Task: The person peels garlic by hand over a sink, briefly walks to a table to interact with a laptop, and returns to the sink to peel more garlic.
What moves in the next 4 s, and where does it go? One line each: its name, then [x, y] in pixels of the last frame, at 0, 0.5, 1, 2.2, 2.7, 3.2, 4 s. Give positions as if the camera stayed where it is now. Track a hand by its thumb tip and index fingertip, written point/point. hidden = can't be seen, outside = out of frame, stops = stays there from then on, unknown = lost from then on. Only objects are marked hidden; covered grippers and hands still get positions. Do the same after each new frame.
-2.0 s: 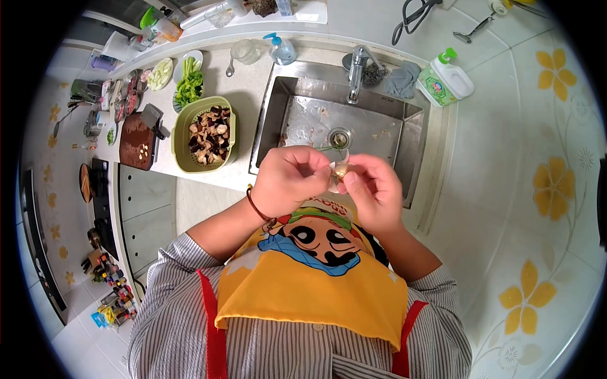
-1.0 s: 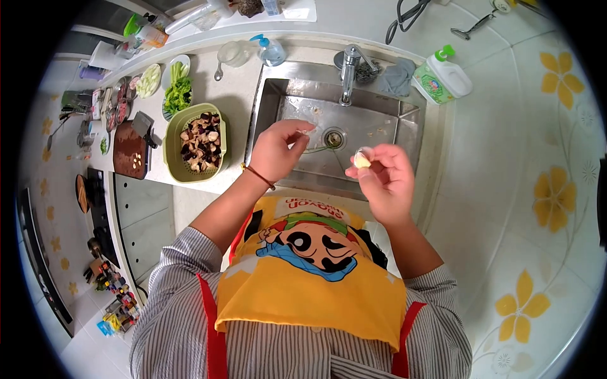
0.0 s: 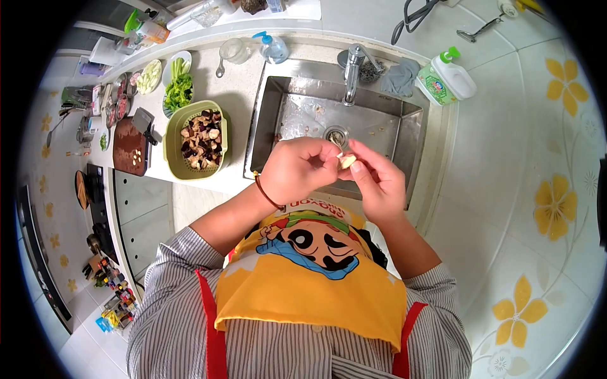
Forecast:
garlic clove: [347, 162] [357, 160] [365, 140] hidden [332, 125] [225, 135] [131, 159]
left hand: [335, 164]/[334, 163] [328, 160]/[331, 161] [318, 136]/[312, 135] [292, 160]/[294, 157] [323, 129]/[322, 117] [314, 122]/[318, 121] [132, 157]/[131, 159]
right hand: [354, 166]/[349, 147] [366, 166]/[361, 151] [362, 139]/[360, 137] [336, 108]/[338, 114] [335, 120]/[334, 122] [347, 113]/[343, 115] [272, 142]/[278, 141]

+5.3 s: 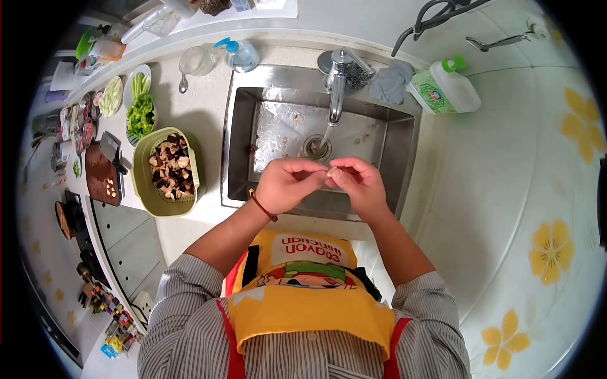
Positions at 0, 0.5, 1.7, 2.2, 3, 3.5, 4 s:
garlic clove: [331, 172] [325, 137] [324, 129] [323, 130] [324, 137] [325, 127] [323, 128]
left hand: [321, 176]/[325, 172] [320, 140]/[321, 141] [320, 130]/[320, 128] [319, 131]/[319, 131] [301, 125]/[301, 121] [323, 131]/[322, 132] [318, 131]/[320, 132]
right hand: [336, 171]/[332, 163] [331, 134]/[324, 135] [326, 129]/[326, 126] stops

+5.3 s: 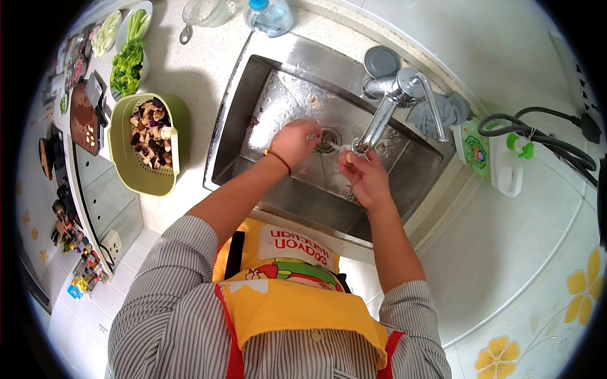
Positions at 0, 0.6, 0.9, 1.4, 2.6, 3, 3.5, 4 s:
garlic clove: [348, 157] [266, 165] [219, 172] [81, 149] hidden hidden hidden hidden
garlic clove: hidden hidden hidden hidden [292, 274] [322, 288] [322, 288] [328, 270]
chrome faucet lever: [432, 106] [432, 106] [435, 102] [431, 121] stops
left hand: [318, 139]/[317, 132] [295, 173]/[303, 165] [220, 180]/[221, 170] [84, 147]/[81, 146] [280, 284]/[287, 277] [313, 295]/[316, 289] [317, 297]/[318, 291] [311, 270]/[309, 267]
right hand: [351, 156]/[353, 148] [395, 134]/[375, 133] [453, 140]/[414, 130] [298, 156]/[300, 156] [302, 273]/[297, 260] [326, 289]/[321, 279] [328, 285]/[322, 275] [336, 273]/[323, 259]

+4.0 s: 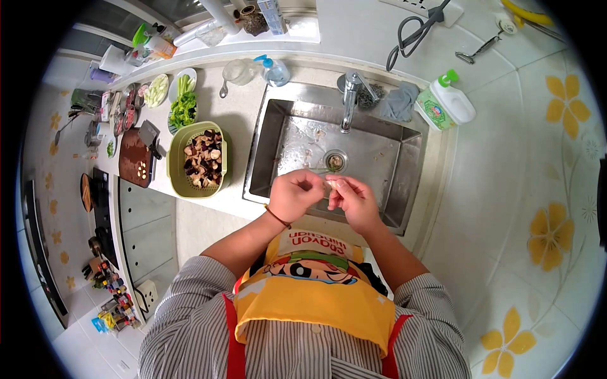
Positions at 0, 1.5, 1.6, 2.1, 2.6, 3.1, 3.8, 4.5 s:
garlic clove: [333, 185] [336, 177] [336, 175] [338, 173] [339, 171] [338, 179] [342, 180] [344, 163]
left hand: [320, 185]/[318, 186] [330, 178]/[330, 178] [330, 177]/[330, 177] [326, 174]/[328, 178] [328, 173]/[331, 167] [332, 180]/[330, 174] [333, 183]/[336, 181] [325, 177]/[325, 180]
right hand: [338, 183]/[328, 178] [337, 183]/[335, 171] [337, 180]/[336, 168] [345, 170]/[333, 165] [339, 179]/[341, 162] [337, 187]/[342, 178] [340, 187]/[343, 175] [347, 167]/[342, 161]

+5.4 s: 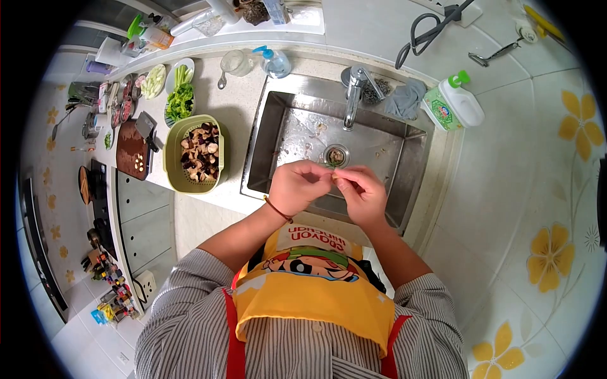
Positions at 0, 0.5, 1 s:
left hand: [328, 179]/[327, 175] [329, 178]/[327, 174] [323, 167]/[323, 162]

